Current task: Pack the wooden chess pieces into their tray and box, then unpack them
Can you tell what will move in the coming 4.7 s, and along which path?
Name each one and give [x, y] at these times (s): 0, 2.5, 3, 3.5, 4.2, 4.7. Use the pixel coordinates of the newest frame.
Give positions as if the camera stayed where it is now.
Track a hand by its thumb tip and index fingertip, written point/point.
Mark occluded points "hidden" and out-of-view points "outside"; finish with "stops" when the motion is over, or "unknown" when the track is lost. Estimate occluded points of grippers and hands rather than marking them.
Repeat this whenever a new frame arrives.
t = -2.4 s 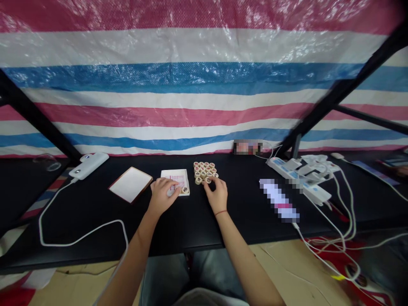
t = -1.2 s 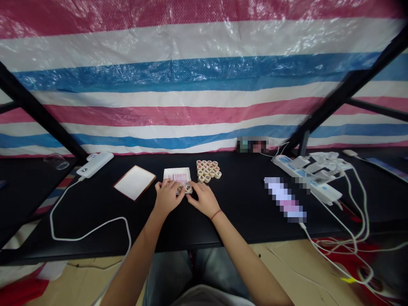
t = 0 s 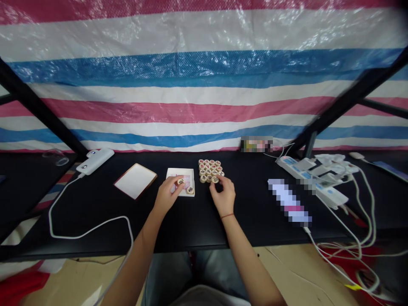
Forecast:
round wooden chess piece: [180, 181] [216, 181] stops
left hand: [182, 184]/[183, 178] [251, 280]/[257, 282] unknown
right hand: [214, 183]/[214, 177] [214, 183]/[216, 177] [215, 183]/[216, 176] [215, 181]/[217, 178] [197, 195]/[190, 189] [196, 192]/[191, 190]

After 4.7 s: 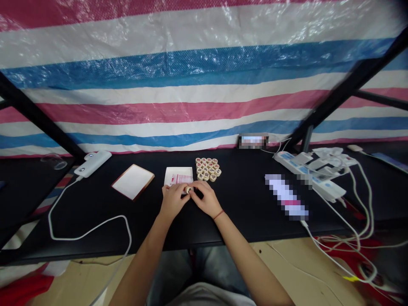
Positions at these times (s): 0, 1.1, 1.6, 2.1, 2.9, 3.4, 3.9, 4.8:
round wooden chess piece: [188, 190] [218, 180] [218, 182] [218, 182] [218, 182] hidden hidden hidden
round wooden chess piece: hidden hidden hidden [190, 184] [197, 187] [218, 180] stops
left hand: [188, 192]/[188, 189] [188, 190]/[192, 187] [187, 186]/[185, 186] [186, 187]/[188, 185] [194, 184]/[194, 184] [178, 179]/[180, 179] [169, 180]/[170, 173] [165, 184]/[168, 172]
right hand: [192, 191]/[188, 188] [222, 178]/[221, 180] [200, 186]/[197, 185] [204, 185]/[202, 184] [197, 190]/[195, 184] [219, 182]/[218, 180] [221, 179]/[220, 177] [182, 177]/[179, 176]

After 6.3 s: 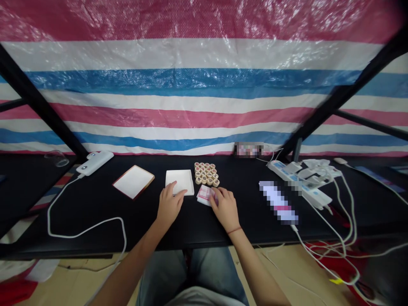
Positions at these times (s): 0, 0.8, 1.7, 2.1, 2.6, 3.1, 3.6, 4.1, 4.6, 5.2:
white square box tray: [180, 182] [178, 176] [178, 176] [178, 176] [178, 176] [178, 176] [178, 176] [179, 179] [180, 187] [180, 190]
folded red-lined chessboard sheet: [205, 196] [211, 196] [211, 196] [211, 196] [211, 196] [211, 196] [211, 196] [208, 198] [193, 185] [177, 189]
left hand: [181, 196]/[185, 192] [176, 195]/[175, 201] [177, 194]/[175, 200] [178, 194]/[176, 201] [178, 194]/[177, 200] [178, 193]/[177, 200] [177, 191]/[177, 192] [179, 194]/[181, 192] [167, 180]/[168, 170] [165, 185]/[168, 175]
right hand: [212, 196]/[211, 189] [182, 196]/[184, 200] [182, 196]/[186, 202] [183, 196]/[186, 202] [183, 196]/[185, 199] [183, 196]/[185, 199] [185, 194]/[187, 200] [206, 207]/[207, 198] [196, 191]/[193, 189] [173, 201]/[173, 193]

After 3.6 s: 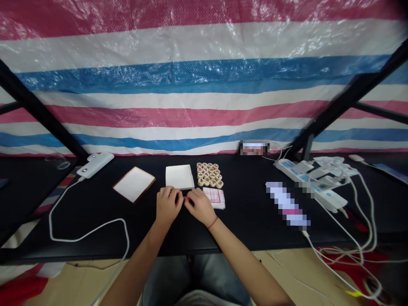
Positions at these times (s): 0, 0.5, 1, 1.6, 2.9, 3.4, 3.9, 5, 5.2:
white square box tray: [180, 177] [180, 181] [182, 189] [182, 192] [183, 194] [183, 196] stops
folded red-lined chessboard sheet: [215, 198] [211, 201] [194, 189] [177, 193] stops
round wooden chess piece: hidden hidden hidden hidden hidden [175, 172] [185, 178] [170, 186] [170, 186]
left hand: [178, 194]/[179, 195] [181, 197]/[182, 195] [168, 181]/[169, 172] [167, 187]/[169, 176] [167, 187]/[170, 178] [174, 185]/[172, 174] [176, 187]/[177, 183] [173, 191]/[175, 178] [173, 189]/[176, 180]
right hand: [187, 197]/[189, 203] [210, 210]/[210, 201] [198, 196]/[195, 193] [174, 205]/[175, 196] [194, 165]/[196, 164] [176, 175]/[173, 168] [183, 182]/[182, 177] [176, 189]/[171, 187] [178, 187]/[172, 183]

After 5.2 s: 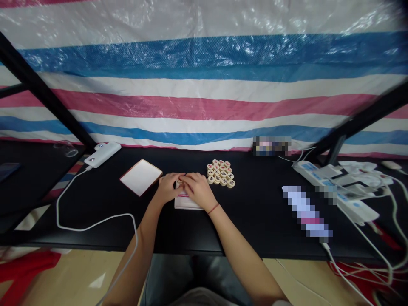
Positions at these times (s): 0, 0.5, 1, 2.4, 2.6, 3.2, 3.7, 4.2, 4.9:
round wooden chess piece: hidden hidden hidden [195, 180] [192, 181] [187, 183] stops
left hand: [181, 185]/[184, 175] [180, 185]/[185, 181] [181, 185]/[185, 179] [188, 186]/[190, 181] [188, 185]/[189, 176] [184, 189]/[189, 178] [190, 187]/[194, 180] [190, 185]/[194, 178] [197, 185]/[201, 175]
right hand: [187, 184]/[181, 179] [211, 161]/[213, 159] [211, 160]/[212, 155] [195, 181]/[192, 177] [196, 183]/[189, 177] [191, 186]/[189, 184] [220, 161]/[219, 157] [217, 163]/[219, 161] [199, 183]/[199, 177]

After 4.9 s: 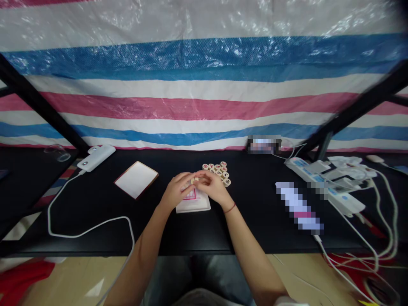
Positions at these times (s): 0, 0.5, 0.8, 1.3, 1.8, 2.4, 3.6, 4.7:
round wooden chess piece: [223, 164] [223, 164] [223, 164] [223, 164] [223, 164] [223, 162] [208, 172] [198, 179]
left hand: [193, 185]/[196, 175] [193, 187]/[193, 187] [192, 187]/[193, 180] [182, 188]/[188, 175] [179, 188]/[188, 178] [179, 189]/[188, 179] [198, 186]/[199, 185] [194, 186]/[193, 178]
right hand: [194, 184]/[195, 177] [201, 178]/[203, 173] [199, 182]/[196, 179] [196, 185]/[194, 183] [199, 179]/[199, 176] [219, 164]/[222, 162] [206, 175]/[207, 171] [199, 179]/[198, 177]

